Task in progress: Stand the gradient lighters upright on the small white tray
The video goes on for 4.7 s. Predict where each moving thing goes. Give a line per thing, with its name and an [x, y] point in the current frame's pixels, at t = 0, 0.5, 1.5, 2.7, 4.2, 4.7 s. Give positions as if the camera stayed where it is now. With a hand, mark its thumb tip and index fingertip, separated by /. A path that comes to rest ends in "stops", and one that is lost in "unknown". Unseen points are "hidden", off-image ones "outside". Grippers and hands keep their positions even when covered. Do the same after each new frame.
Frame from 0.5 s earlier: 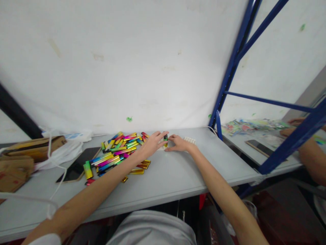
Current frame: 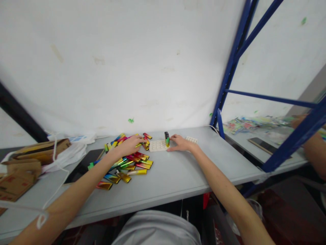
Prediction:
blue-gold gradient lighter: hidden [147, 130] [140, 137] [141, 141] [163, 141] [165, 140]
left hand: [140, 147]/[147, 143] [147, 131]/[149, 130] [147, 134]/[142, 143] [146, 140]/[141, 146] [167, 137]/[165, 137] [170, 142]/[170, 139]

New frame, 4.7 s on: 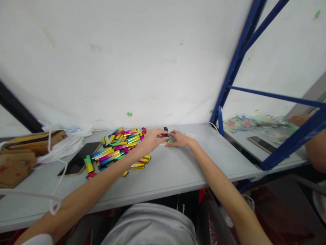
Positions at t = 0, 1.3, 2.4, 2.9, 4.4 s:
left hand: [169, 138]/[170, 135] [168, 142]/[169, 135] [145, 142]/[147, 142] [149, 135]/[151, 133] [147, 138]/[142, 144]

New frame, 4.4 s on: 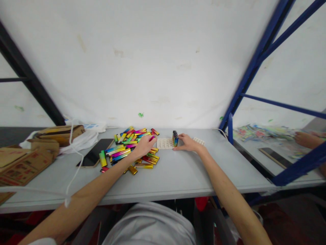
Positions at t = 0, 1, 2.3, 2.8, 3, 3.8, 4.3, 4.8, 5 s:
magenta-gold gradient lighter: [152, 139] [151, 140] [170, 133] stops
left hand: [156, 138]/[151, 144] [156, 138]/[152, 144] [173, 133]/[173, 132] [166, 139]/[166, 135] [156, 142]/[157, 141] [152, 139]/[151, 137] [163, 132]/[162, 134] [156, 132]/[153, 139] [156, 133]/[154, 139]

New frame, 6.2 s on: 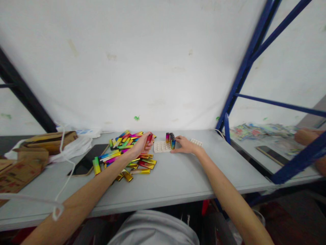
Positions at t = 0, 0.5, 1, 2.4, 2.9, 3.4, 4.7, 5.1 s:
red-gold gradient lighter: [149, 139] [166, 138] stops
left hand: [153, 133]/[153, 140] [168, 136]/[169, 135] [168, 138]/[170, 138] [149, 139]/[150, 141] [154, 133]/[152, 138] [154, 136]/[149, 143] [153, 142]/[147, 149] [150, 142]/[145, 148]

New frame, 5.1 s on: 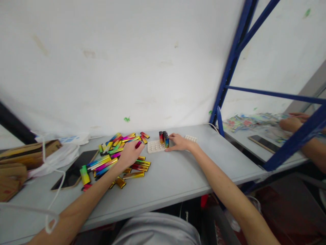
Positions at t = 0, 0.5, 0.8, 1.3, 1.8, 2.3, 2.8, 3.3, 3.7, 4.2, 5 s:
magenta-gold gradient lighter: [138, 145] [147, 145] [148, 141] [159, 138] [162, 140] stops
silver-gold gradient lighter: [134, 175] [134, 175] [134, 175] [134, 175] [134, 175] [134, 175] [134, 175] [140, 143] [148, 134] [148, 140] [147, 143]
left hand: [143, 144]/[138, 150] [151, 146]/[150, 146] [154, 142]/[151, 141] [160, 136]/[161, 134] [163, 140]/[165, 138] [156, 144]/[153, 140] [132, 178]/[132, 177] [141, 144]/[139, 144] [153, 127]/[150, 130] [151, 133]/[150, 142] [149, 137]/[148, 146]

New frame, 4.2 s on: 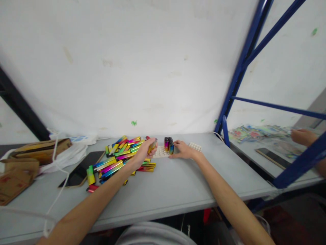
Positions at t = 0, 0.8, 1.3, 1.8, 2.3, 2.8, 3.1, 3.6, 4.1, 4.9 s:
silver-gold gradient lighter: [153, 145] [152, 148] [154, 148] [161, 149] [167, 146] stops
green-gold gradient lighter: hidden hidden hidden hidden hidden hidden hidden hidden [138, 145] [153, 146]
left hand: [157, 138]/[156, 147] [154, 142]/[153, 151] [155, 143]/[154, 151] [166, 144]/[163, 145] [170, 146]/[169, 144] [168, 148]/[166, 146] [146, 147]/[146, 146] [139, 153]/[134, 153] [141, 146]/[135, 147] [162, 144]/[159, 149]

